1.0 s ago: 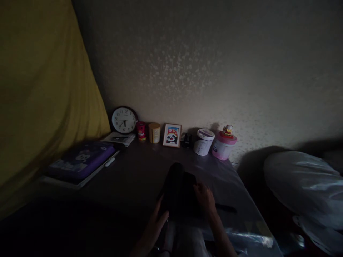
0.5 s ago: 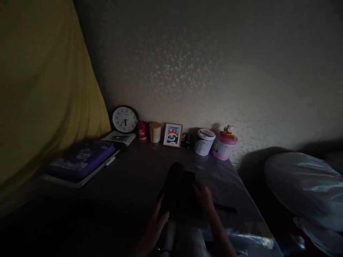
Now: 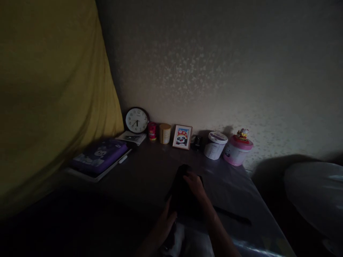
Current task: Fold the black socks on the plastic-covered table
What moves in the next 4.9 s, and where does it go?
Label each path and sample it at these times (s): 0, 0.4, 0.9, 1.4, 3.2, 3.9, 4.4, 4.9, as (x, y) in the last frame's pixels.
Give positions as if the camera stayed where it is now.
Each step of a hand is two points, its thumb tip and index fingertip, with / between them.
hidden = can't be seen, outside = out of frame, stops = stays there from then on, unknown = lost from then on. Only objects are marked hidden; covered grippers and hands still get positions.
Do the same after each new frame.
left hand: (177, 211)/(173, 195) (177, 210)/(171, 196) (177, 210)/(171, 196) (175, 209)/(166, 191) (175, 210)/(172, 194) stops
right hand: (184, 176)/(184, 173) (191, 178)/(191, 176) (182, 179)/(182, 173) (175, 200)/(170, 186) (200, 183)/(197, 179) (191, 186)/(191, 181) (181, 184)/(180, 180) (177, 198)/(172, 187)

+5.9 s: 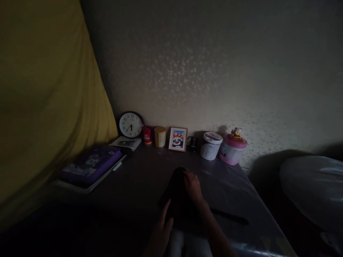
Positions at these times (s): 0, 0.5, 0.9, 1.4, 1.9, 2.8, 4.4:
right hand: (187, 179)/(184, 174) (194, 189)/(193, 186) (193, 191)/(192, 188) (194, 191)/(192, 188) (193, 191)/(191, 189) (182, 183)/(181, 179) (193, 187)/(189, 187)

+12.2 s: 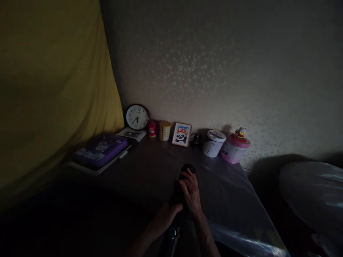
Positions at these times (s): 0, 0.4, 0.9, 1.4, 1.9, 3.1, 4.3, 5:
black folding umbrella: (182, 193) (180, 192) (182, 190) (180, 192) (180, 185) (183, 184) (180, 193) (179, 191)
right hand: (181, 182)/(178, 183) (185, 181)/(182, 185) (181, 184)/(180, 187) (179, 186)/(180, 184) (188, 185)/(190, 175) (184, 181)/(183, 177) (186, 181)/(183, 181) (199, 189)/(201, 182)

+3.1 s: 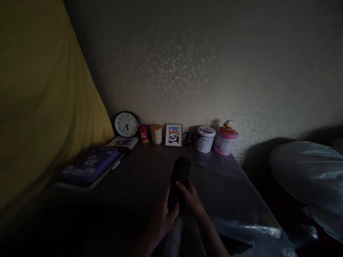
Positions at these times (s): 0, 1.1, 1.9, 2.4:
black folding umbrella: (178, 184) (177, 193) (176, 191) (175, 190)
left hand: (178, 203)/(171, 183) (164, 192)/(162, 187) (162, 210)/(156, 193) (156, 213)/(156, 188)
right hand: (178, 181)/(178, 177) (181, 180)/(179, 181) (195, 186)/(197, 179) (209, 186)/(207, 184)

